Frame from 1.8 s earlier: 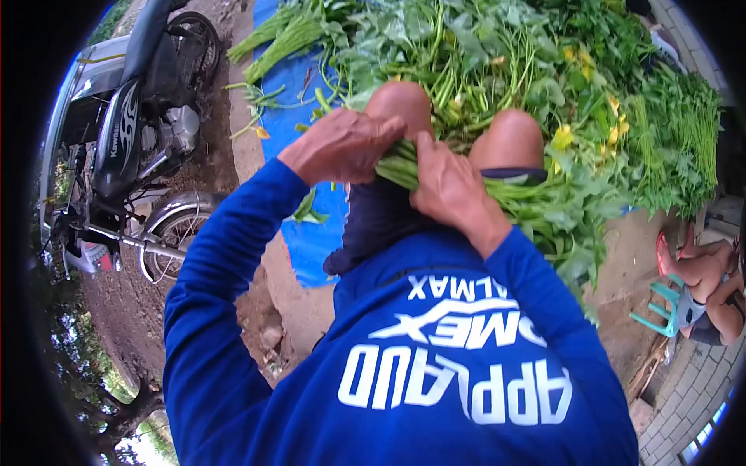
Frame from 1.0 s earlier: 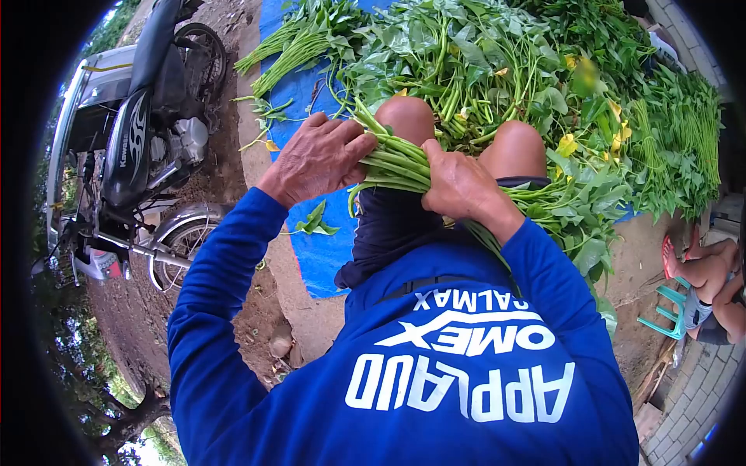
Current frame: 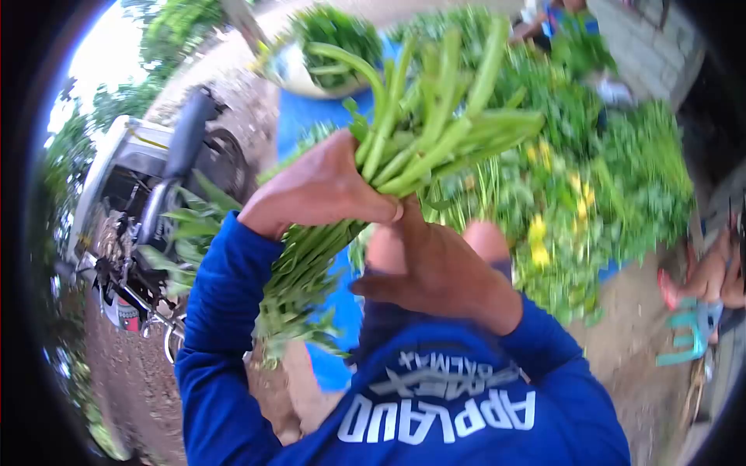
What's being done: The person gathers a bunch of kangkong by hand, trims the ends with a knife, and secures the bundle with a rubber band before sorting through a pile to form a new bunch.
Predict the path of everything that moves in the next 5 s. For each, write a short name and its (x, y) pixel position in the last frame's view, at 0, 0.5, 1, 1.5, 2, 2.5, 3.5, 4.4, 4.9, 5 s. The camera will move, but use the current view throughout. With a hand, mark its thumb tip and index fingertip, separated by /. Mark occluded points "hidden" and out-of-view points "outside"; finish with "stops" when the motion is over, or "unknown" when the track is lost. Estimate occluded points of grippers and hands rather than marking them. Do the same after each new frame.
bunch of green kangkong: (338, 216) (443, 324) (433, 317) (438, 312) (432, 318) (453, 301) (407, 272) (430, 262) (452, 272) (445, 271)
left hand: (390, 212)/(398, 167) (484, 321)/(487, 294) (473, 313)/(465, 283) (471, 311)/(467, 284) (469, 314)/(465, 287) (480, 305)/(493, 285) (419, 259)/(434, 247) (455, 257)/(455, 243) (500, 264)/(487, 216) (484, 264)/(480, 239)
right hand: (370, 281)/(387, 190) (516, 297)/(516, 309) (536, 286)/(549, 266) (547, 255)/(548, 251) (501, 300)/(501, 290) (502, 261)/(495, 240) (464, 229)/(458, 231) (467, 214)/(468, 199) (478, 194)/(489, 185) (470, 187)/(486, 178)

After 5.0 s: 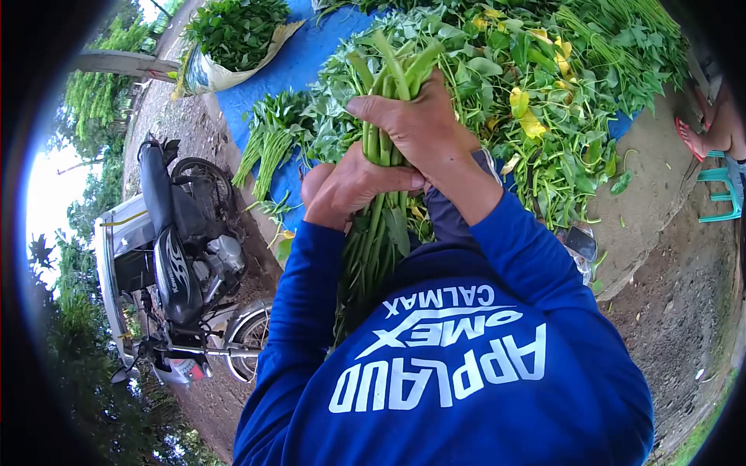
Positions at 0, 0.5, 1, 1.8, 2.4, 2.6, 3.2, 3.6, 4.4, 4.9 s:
bunch of green kangkong: (379, 210) (307, 220) (133, 226) (449, 206) (445, 209) (446, 210) (457, 216) (418, 198) (384, 209) (342, 215)
curved knife with wooden handle: hidden hidden hidden (585, 183) (524, 192) (523, 193) (510, 177) (531, 178) (531, 199) hidden
left hand: (422, 182)/(416, 148) (290, 186)/(316, 150) (64, 238)/(64, 201) (482, 208)/(485, 192) (484, 210)/(489, 186) (483, 209)/(486, 183) (487, 218)/(495, 187) (439, 189)/(458, 161) (415, 184)/(414, 172) (335, 167)/(370, 151)
right hand: (357, 100)/(385, 75) (380, 136)/(373, 134) (532, 222)/(535, 220) (588, 216)/(568, 213) (566, 238)/(549, 232) (563, 234)/(548, 232) (543, 209)/(537, 204) (535, 202)/(541, 201) (387, 125)/(390, 94) (329, 119)/(320, 79)

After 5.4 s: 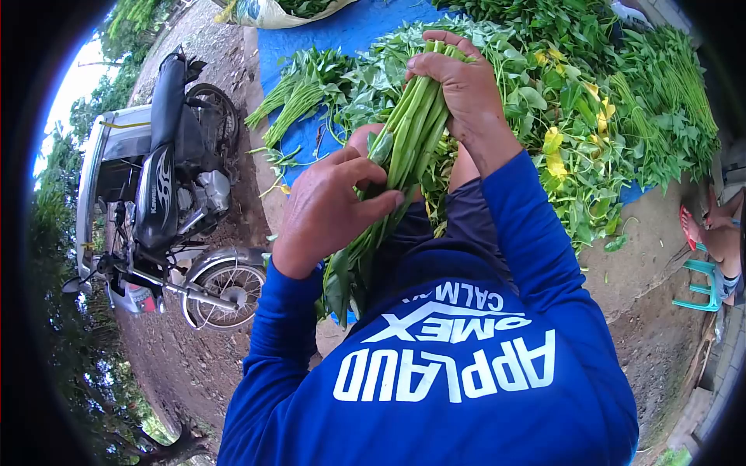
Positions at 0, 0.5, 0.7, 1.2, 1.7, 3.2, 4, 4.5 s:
bunch of green kangkong: (390, 181) (362, 188) (370, 183) (371, 177) (368, 169) (159, 172) (446, 198) (477, 212)
left hand: (393, 195)/(377, 178) (389, 128)/(416, 116) (392, 138)/(419, 125) (397, 97)/(412, 106) (394, 105)/(408, 103) (88, 162)/(89, 144) (470, 203)/(478, 185) (498, 216)/(507, 195)
right hand: (412, 61)/(427, 37) (363, 62)/(368, 28) (381, 57)/(399, 34) (391, 79)/(411, 83) (385, 72)/(407, 70) (380, 26)/(383, 15) (518, 160)/(513, 166) (523, 160)/(527, 145)

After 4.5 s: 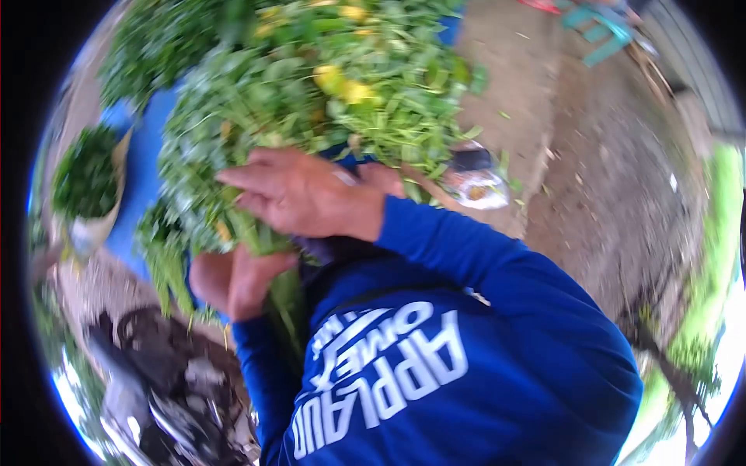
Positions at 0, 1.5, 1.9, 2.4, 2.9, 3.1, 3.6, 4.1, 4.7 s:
bunch of green kangkong: (277, 274) (276, 272) (268, 279) (272, 273) (268, 268) (274, 265) (287, 261) (319, 274) (295, 208)
left hand: (292, 257)/(288, 221) (293, 261)/(288, 235) (285, 270)/(281, 254) (289, 259)/(288, 237) (270, 253)/(246, 202) (211, 201)/(270, 189) (254, 207)/(254, 221) (284, 198)/(286, 222) (290, 245)/(288, 235)
right hand: (246, 205)/(237, 186) (381, 174)/(370, 170) (310, 103)/(311, 101) (242, 238)/(243, 209) (251, 234)/(246, 210) (250, 249)/(239, 226) (275, 242)/(275, 210) (372, 158)/(347, 151) (231, 323)/(178, 320)

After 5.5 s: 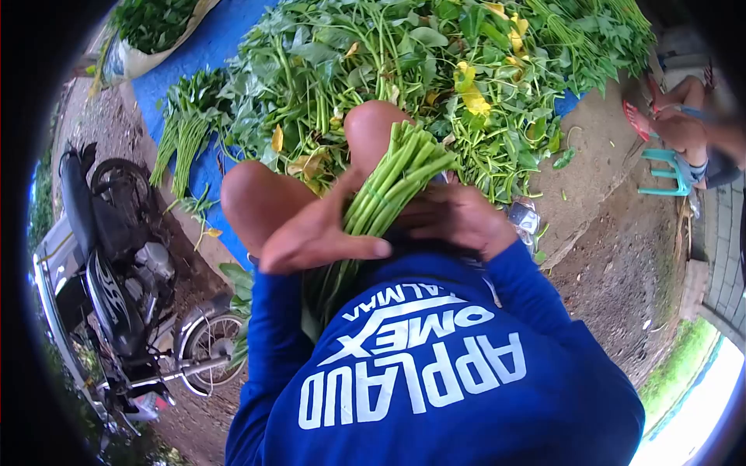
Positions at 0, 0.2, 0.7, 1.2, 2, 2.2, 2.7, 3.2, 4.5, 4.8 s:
bunch of green kangkong: (350, 233) (358, 246) (361, 248) (325, 226) (268, 242) (123, 255) hidden outside outside outside
green rubber band: (375, 196) (397, 202) (401, 200) (336, 182) (266, 193) (70, 170) hidden hidden hidden hidden
left hand: (371, 230)/(359, 179) (395, 244)/(372, 207) (392, 244)/(371, 208) (358, 229)/(360, 179) (275, 255)/(302, 196) (61, 245)/(104, 95) unknown
right hand: (428, 193)/(405, 193) (483, 163)/(472, 146) (422, 175)/(432, 164) (411, 145)/(421, 116) (332, 185)/(316, 126) (128, 309)/(73, 134) unknown

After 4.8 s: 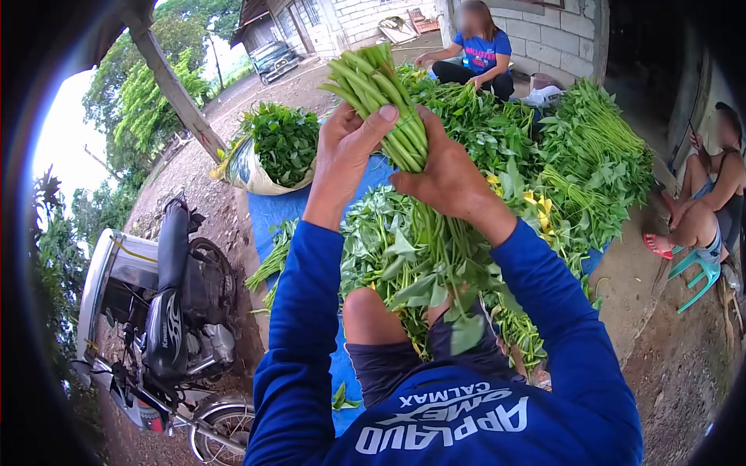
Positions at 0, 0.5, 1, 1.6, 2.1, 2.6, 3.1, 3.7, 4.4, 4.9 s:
bunch of green kangkong: (431, 192) (424, 193) (461, 220) (402, 198) (395, 203) (426, 204) (425, 212) (396, 178) (437, 205) (449, 213)
green rubber band: (399, 126) (419, 124) (425, 172) hidden hidden (386, 131) (381, 155) (393, 142) (410, 126) (425, 141)
left hand: (391, 113)/(386, 98) (411, 101)/(364, 59) (364, 140)/(365, 93) (380, 112)/(374, 100) (378, 103)/(377, 92) (350, 81)/(346, 60) (347, 94)/(344, 104) (386, 85)/(389, 93) (397, 85)/(393, 70) (314, 104)/(284, 86)
right hand: (396, 183)/(414, 111) (394, 166)/(408, 108) (425, 218)/(397, 148) (373, 186)/(386, 95) (361, 190)/(386, 108) (397, 189)/(410, 118) (406, 212)/(405, 138) (400, 169)/(443, 103) (401, 189)/(404, 141) (420, 205)/(432, 160)

